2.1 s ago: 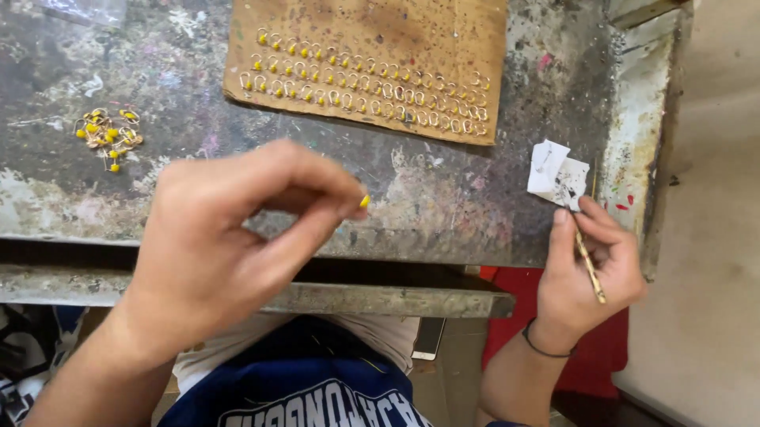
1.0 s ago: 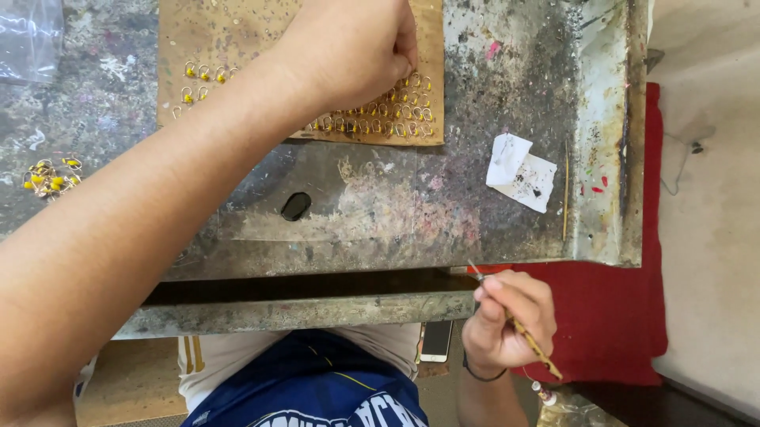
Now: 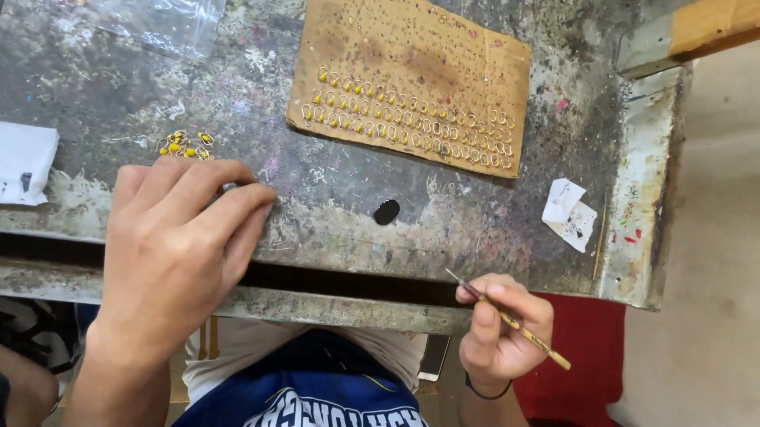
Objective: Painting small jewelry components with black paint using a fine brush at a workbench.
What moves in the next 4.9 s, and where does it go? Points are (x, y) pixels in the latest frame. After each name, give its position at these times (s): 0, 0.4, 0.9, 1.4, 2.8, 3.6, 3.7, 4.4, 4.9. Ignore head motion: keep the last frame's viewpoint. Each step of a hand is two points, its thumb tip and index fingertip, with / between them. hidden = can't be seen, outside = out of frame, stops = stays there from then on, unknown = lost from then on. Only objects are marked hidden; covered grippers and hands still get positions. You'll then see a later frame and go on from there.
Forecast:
fine paintbrush with yellow patterned handle: (511, 321) (462, 253) (457, 248) (474, 253) (402, 326) stops
gold earring with yellow bead: hidden (305, 293) (322, 294) (337, 295) (341, 286) stops
left hand: (269, 191)/(266, 198) (310, 305)/(309, 279) (326, 297)/(330, 299) (334, 301)/(335, 302) (333, 286)/(329, 292) stops
right hand: (484, 304)/(496, 290) (429, 232)/(433, 237) (426, 227)/(429, 232) (446, 234)/(451, 234) (362, 303)/(382, 311) stops

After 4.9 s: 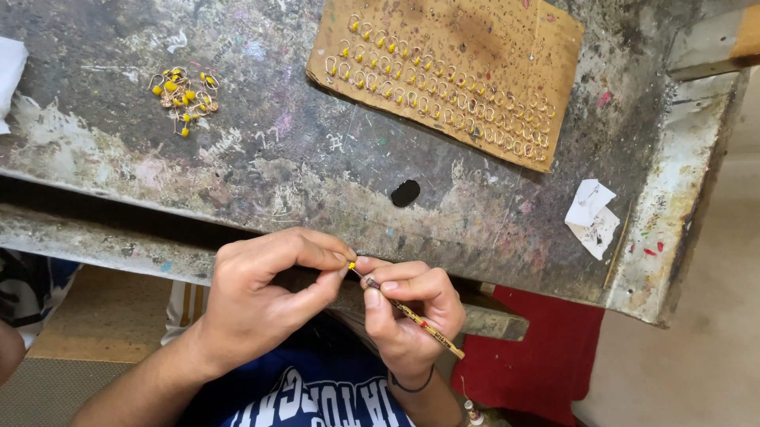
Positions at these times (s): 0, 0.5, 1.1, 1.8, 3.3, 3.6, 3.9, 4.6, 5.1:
fine paintbrush with yellow patterned handle: (411, 316) (491, 261) (480, 246) (417, 312) (415, 312) (416, 312) (415, 312) (413, 313) (498, 254)
right hand: (372, 287)/(391, 295) (454, 224)/(456, 227) (443, 212)/(443, 214) (374, 284)/(396, 293) (371, 281)/(390, 291) (372, 281)/(391, 291) (369, 280)/(389, 291) (370, 281)/(390, 292) (457, 217)/(460, 220)

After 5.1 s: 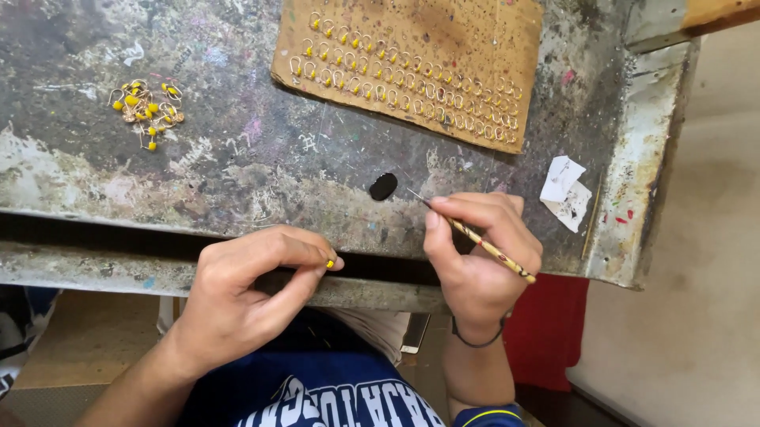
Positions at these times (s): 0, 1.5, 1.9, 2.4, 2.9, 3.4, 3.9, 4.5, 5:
fine paintbrush with yellow patterned handle: (475, 237) (398, 302) stops
right hand: (434, 205)/(437, 208) (355, 280)/(375, 286) stops

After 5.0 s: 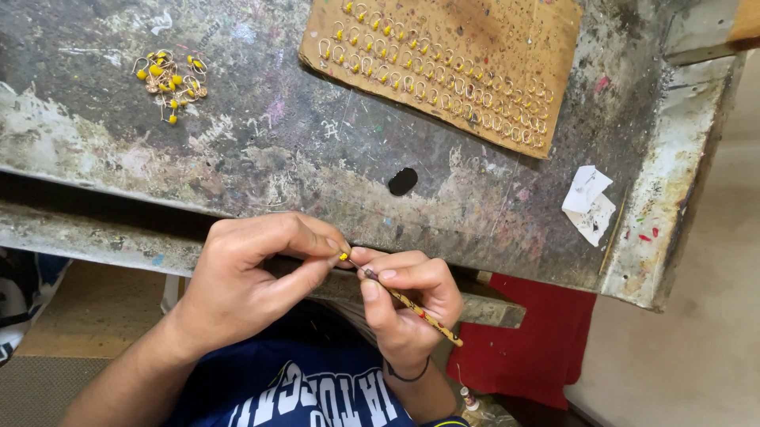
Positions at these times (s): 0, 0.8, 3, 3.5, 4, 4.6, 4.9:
fine paintbrush with yellow patterned handle: (410, 305) (601, 264) (565, 312) (575, 318) (559, 325) (557, 316) (559, 316)
gold earring with yellow bead: (344, 256) (445, 178) hidden hidden hidden hidden hidden
bunch of gold earrings with yellow beads: (172, 81) (172, 81) (172, 81) (172, 81) (172, 81) (243, 121) (279, 142)
left hand: (333, 255)/(326, 262) (431, 178)/(433, 183) unknown
right hand: (368, 278)/(389, 282) (594, 229)/(602, 237) (544, 277)/(554, 282) (559, 286)/(568, 289) (540, 290)/(550, 294) (538, 282)/(550, 286) (540, 283)/(550, 287)

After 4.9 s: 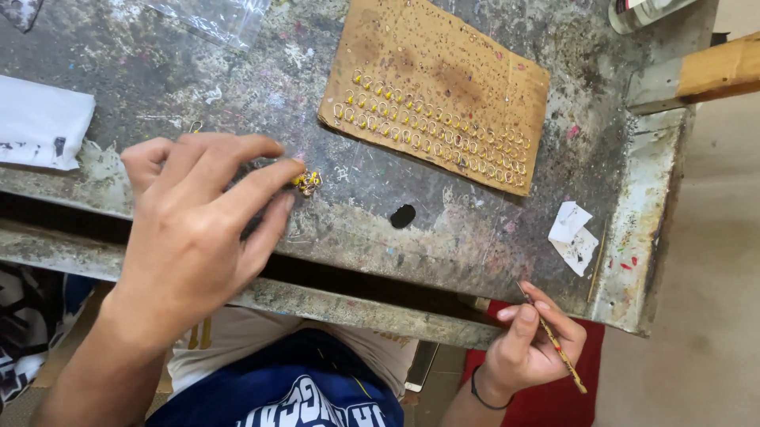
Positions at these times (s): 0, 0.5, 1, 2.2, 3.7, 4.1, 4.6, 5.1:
fine paintbrush with yellow patterned handle: (552, 337) (550, 338) (549, 337) (550, 338) (544, 338) (485, 270) (474, 253) (490, 260)
gold earring with yellow bead: hidden hidden hidden hidden (327, 206) (365, 286) (365, 283) (357, 284)
bunch of gold earrings with yellow beads: (304, 181) (273, 175) (260, 182) (258, 177) (265, 177) stops
left hand: (293, 183)/(302, 167) (258, 158)/(261, 164) (264, 173)/(270, 174) (292, 186)/(294, 185) (330, 211)/(321, 230) (367, 293)/(365, 298) (357, 282)/(362, 288) (347, 287)/(351, 290)
right hand: (532, 305)/(543, 309) (529, 304)/(541, 309) (530, 305)/(540, 308) (532, 306)/(541, 310) (516, 304)/(526, 304) (457, 249)/(461, 250) (447, 236)/(450, 236) (465, 243)/(471, 241)

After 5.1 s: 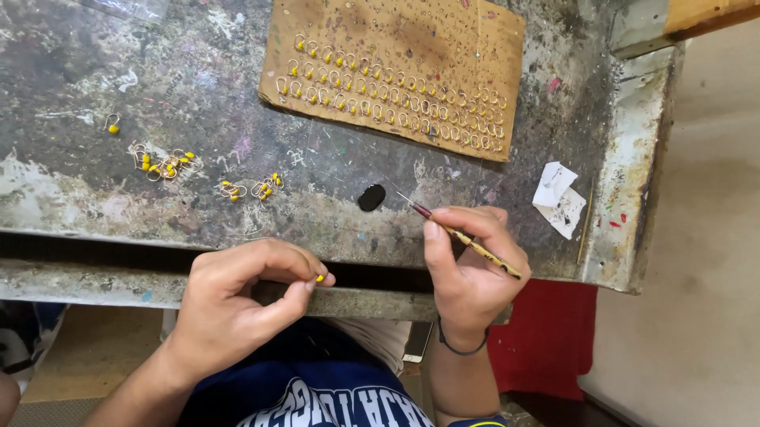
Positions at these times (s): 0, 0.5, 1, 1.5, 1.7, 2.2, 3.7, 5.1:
fine paintbrush with yellow patterned handle: (462, 237) (401, 313) (396, 311) (394, 311) (394, 311) (393, 311) (446, 287) (398, 306)
gold earring with yellow bead: (319, 278) (329, 266) stops
left hand: (309, 282)/(312, 285) (317, 271)/(316, 277) stops
right hand: (433, 221)/(439, 218) (360, 288)/(381, 293) (350, 282)/(370, 291) (348, 282)/(368, 291) (348, 283)/(367, 290) (348, 283)/(366, 290) (402, 259)/(410, 257) (353, 286)/(371, 291)

